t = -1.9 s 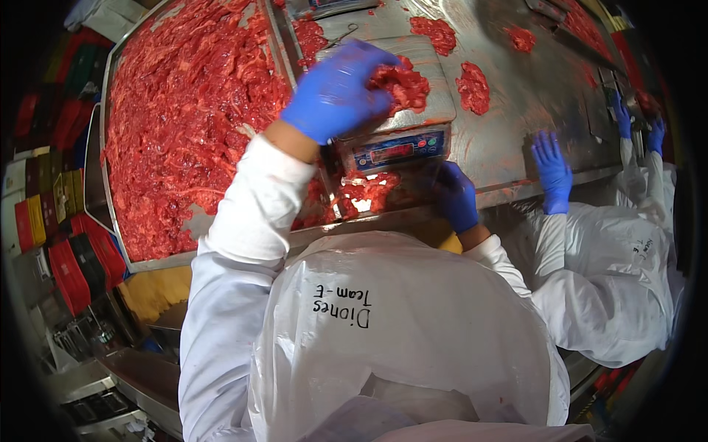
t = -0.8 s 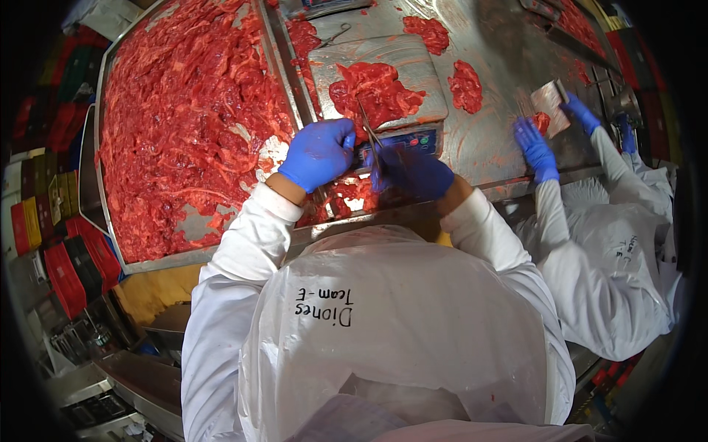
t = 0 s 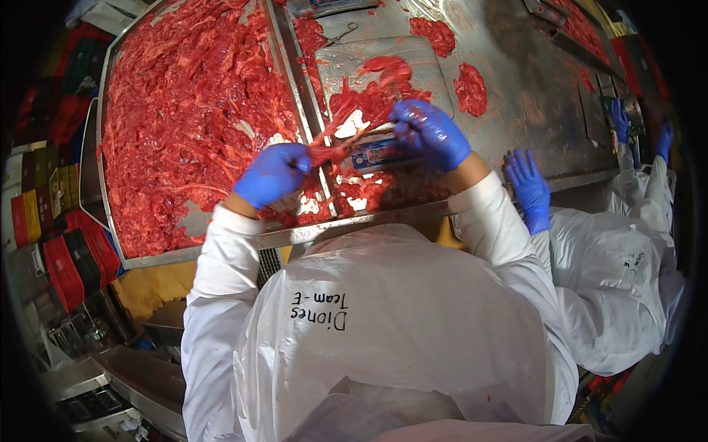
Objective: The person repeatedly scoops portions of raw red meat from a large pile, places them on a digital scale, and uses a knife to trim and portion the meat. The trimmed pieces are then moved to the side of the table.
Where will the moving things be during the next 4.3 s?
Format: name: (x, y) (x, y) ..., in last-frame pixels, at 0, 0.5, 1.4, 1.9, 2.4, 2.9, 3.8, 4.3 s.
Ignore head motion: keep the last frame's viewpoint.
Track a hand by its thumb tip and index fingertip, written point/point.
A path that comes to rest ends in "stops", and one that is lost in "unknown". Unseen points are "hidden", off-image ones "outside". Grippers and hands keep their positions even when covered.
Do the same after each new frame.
metal scissors: (367, 131) (402, 189) (457, 177) (404, 139) (382, 140) (420, 77) (429, 156) (430, 191)
raw red meat portion: (378, 93) (394, 87) (394, 87) (394, 87) (394, 87) (452, 55) (453, 100) (453, 100)
left hand: (304, 172)/(301, 171) (304, 191)/(304, 181) (282, 122)/(273, 115) (341, 125)/(335, 120) (341, 133)/(337, 128) (267, 148)/(261, 142) (253, 163)/(247, 149) (338, 183)/(341, 171)
right hand: (398, 108)/(391, 119) (408, 228)/(405, 213) (476, 167)/(456, 169) (417, 155)/(405, 164) (393, 155)/(387, 167) (402, 60)/(428, 39) (422, 187)/(430, 175) (422, 189)/(433, 178)

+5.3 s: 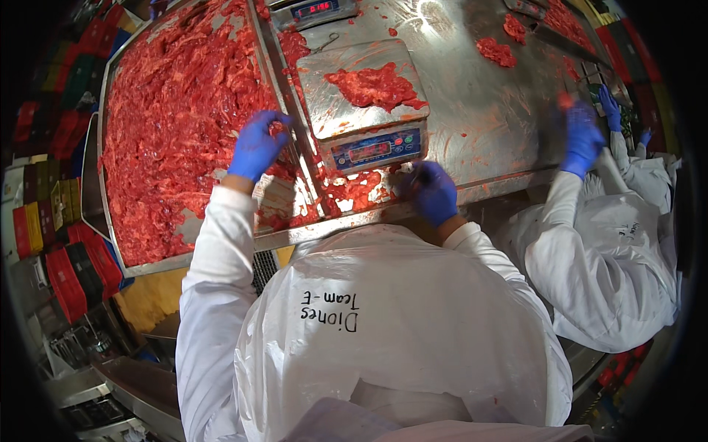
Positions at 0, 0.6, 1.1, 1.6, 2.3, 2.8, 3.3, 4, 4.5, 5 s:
metal scissors: (415, 180) (339, 198) (373, 164) (453, 153) (325, 142) (372, 168) (402, 187) (408, 168) (455, 151) (383, 145)
raw red meat portion: hidden hidden hidden hidden hidden hidden (296, 184) (322, 113) (365, 88) (365, 88)
left hand: (285, 136)/(284, 122) (279, 163)/(277, 154) (305, 184)/(302, 178) (285, 122)/(282, 107) (295, 125)/(291, 94) (237, 93)/(219, 79) (299, 196)/(288, 175) (314, 120)/(310, 103) (260, 115)/(257, 102) (337, 128)/(332, 120)
right hand: (413, 178)/(417, 166) (337, 212)/(349, 212) (373, 190)/(369, 182) (440, 171)/(434, 168) (327, 163)/(324, 110) (404, 203)/(419, 197) (396, 200)/(412, 192) (402, 194)/(415, 189) (439, 162)/(436, 161) (399, 148)/(386, 169)

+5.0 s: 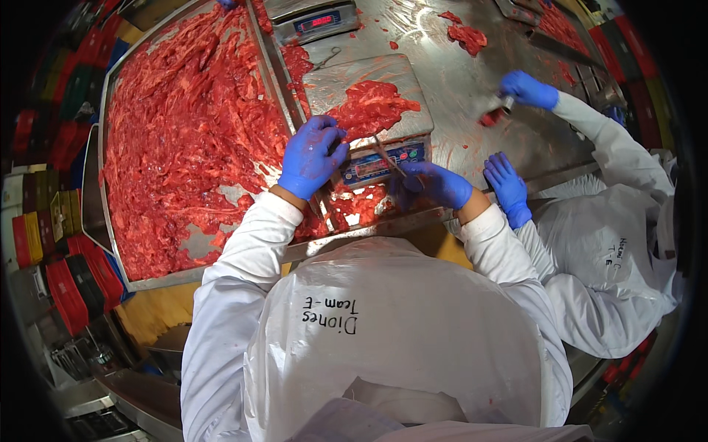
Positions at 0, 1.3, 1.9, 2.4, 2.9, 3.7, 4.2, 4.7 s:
metal scissors: (389, 160) (351, 141) (342, 203) (349, 144) (347, 147) (407, 85) (390, 147) (346, 190)
raw red meat portion: (371, 108) (364, 106) (361, 107) (365, 105) (371, 107) (369, 101) (442, 97) (442, 97)
left hand: (345, 144)/(339, 135) (340, 156)/(336, 150) (294, 188)/(286, 181) (316, 145)/(310, 134) (340, 194)/(341, 183) (339, 134)/(336, 99) (330, 139)/(328, 137) (305, 198)/(301, 195)
right hand: (405, 163)/(393, 183) (348, 158)/(352, 162) (362, 223)/(363, 215) (354, 156)/(355, 159) (348, 163)/(348, 174) (384, 110)/(385, 104) (392, 175)/(388, 168) (357, 218)/(362, 214)

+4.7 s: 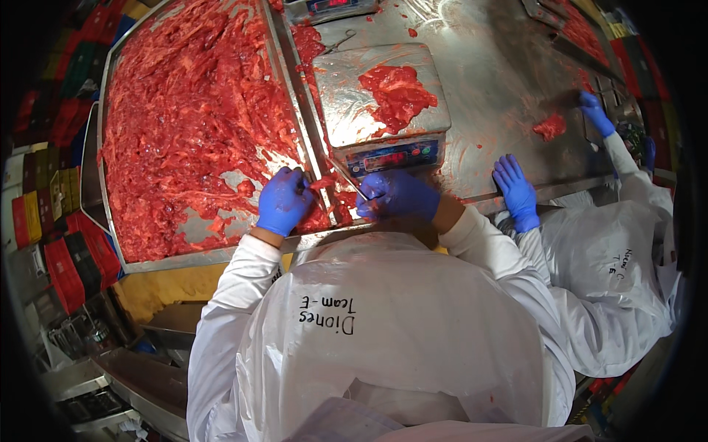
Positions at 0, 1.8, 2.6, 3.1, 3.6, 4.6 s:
metal scissors: (352, 182) (469, 163) (407, 158) (444, 160) (433, 149) hidden
raw red meat portion: hidden (400, 96) (400, 96) (400, 96) (400, 96) (442, 127)
left hand: (308, 187)/(304, 183) (295, 181)/(291, 172) (298, 166)/(292, 149) (348, 138)/(353, 125) (362, 118)/(364, 107) (440, 156)/(442, 110)
right hand: (362, 213)/(367, 208) (448, 177)/(451, 168) (405, 184)/(401, 182) (442, 184)/(425, 182) (428, 176)/(421, 168) (423, 133)/(445, 100)

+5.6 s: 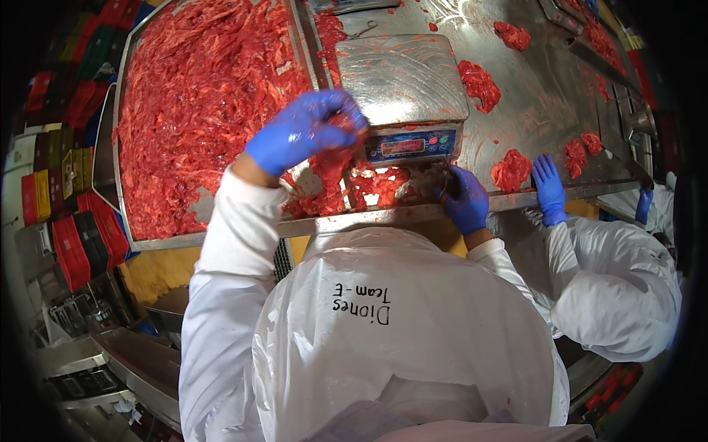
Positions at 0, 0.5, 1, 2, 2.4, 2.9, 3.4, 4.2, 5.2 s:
metal scissors: (448, 180) (442, 179) (445, 178) (414, 145) (405, 137) (386, 106) (382, 97) (471, 103) hidden
raw red meat portion: (337, 146) (405, 82) (405, 82) (405, 82) (405, 82) (405, 82) (405, 82) (405, 82) (483, 143)
left hand: (350, 144)/(358, 131) (332, 195)/(328, 180) (333, 115)/(327, 110) (376, 117)/(372, 112) (366, 110)/(364, 102) (369, 119)/(370, 110) (366, 124)/(366, 113) (319, 90)/(316, 67) (454, 160)/(470, 127)
right hand: (440, 193)/(448, 167) (435, 192)/(446, 167) (439, 191)/(446, 164) (420, 171)/(417, 172) (409, 153)/(406, 161) (389, 125)/(383, 133) (378, 105)/(380, 117) (450, 131)/(447, 126) (499, 135)/(483, 125)

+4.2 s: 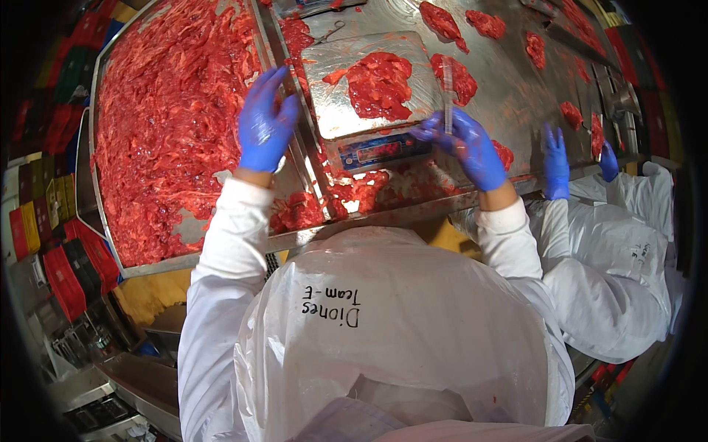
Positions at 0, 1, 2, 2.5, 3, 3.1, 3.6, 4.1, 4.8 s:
metal scissors: (448, 102) hidden (434, 173) (431, 171) (427, 172) (428, 171) (427, 175) (389, 57) (433, 111)
raw red meat portion: (377, 84) (462, 139) (503, 96) stops
raw red meat portion: hidden hidden hidden (258, 124) (293, 188) (295, 152) (362, 87) (354, 86) (361, 91)
left hand: (289, 100)/(284, 77) (433, 160)/(448, 125) (306, 232)/(306, 214) (261, 142)/(256, 126) (295, 206)/(302, 196) (296, 177)/(308, 154) (278, 138)/(275, 129) (284, 192)/(286, 184) (304, 115)/(301, 106)
right hand: (428, 133)/(424, 127) (478, 130)/(461, 120) (419, 178)/(439, 144) (421, 182)/(438, 145) (417, 179)/(437, 144) (419, 179)/(437, 144) (414, 180)/(436, 144) (372, 86)/(402, 50) (412, 143)/(415, 132)

